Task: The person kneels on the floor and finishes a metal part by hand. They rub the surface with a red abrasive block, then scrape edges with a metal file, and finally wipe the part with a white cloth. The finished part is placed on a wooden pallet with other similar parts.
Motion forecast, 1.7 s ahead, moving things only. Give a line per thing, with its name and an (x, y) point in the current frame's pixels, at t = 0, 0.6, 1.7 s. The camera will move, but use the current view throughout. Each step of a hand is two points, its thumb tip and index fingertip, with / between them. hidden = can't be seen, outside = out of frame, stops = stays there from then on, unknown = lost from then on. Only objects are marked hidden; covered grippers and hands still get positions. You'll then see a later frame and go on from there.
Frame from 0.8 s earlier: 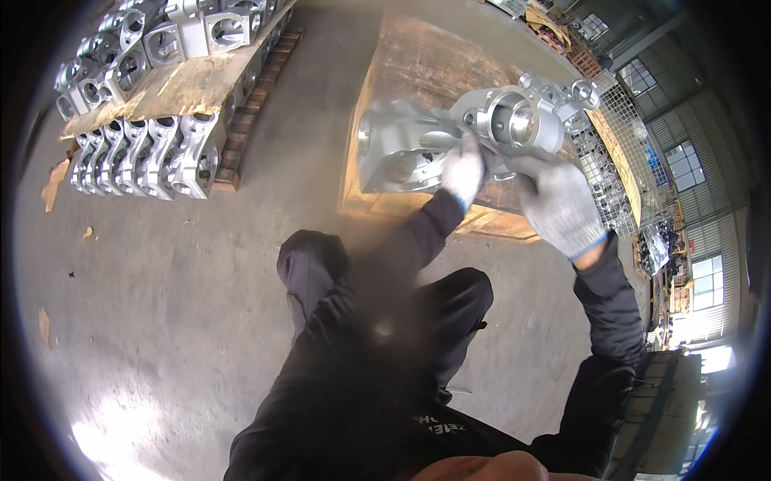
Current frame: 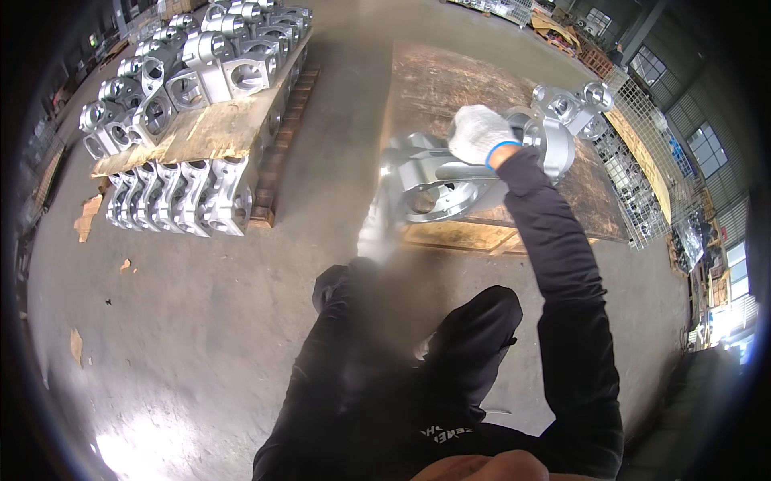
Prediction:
metal file: (448, 139) (438, 152) (390, 131)
left hand: (395, 223)/(383, 184) (397, 219)/(380, 188) (403, 205)/(379, 170)
right hand: (459, 135)/(462, 134) (455, 149)/(455, 145) (407, 126)/(408, 124)

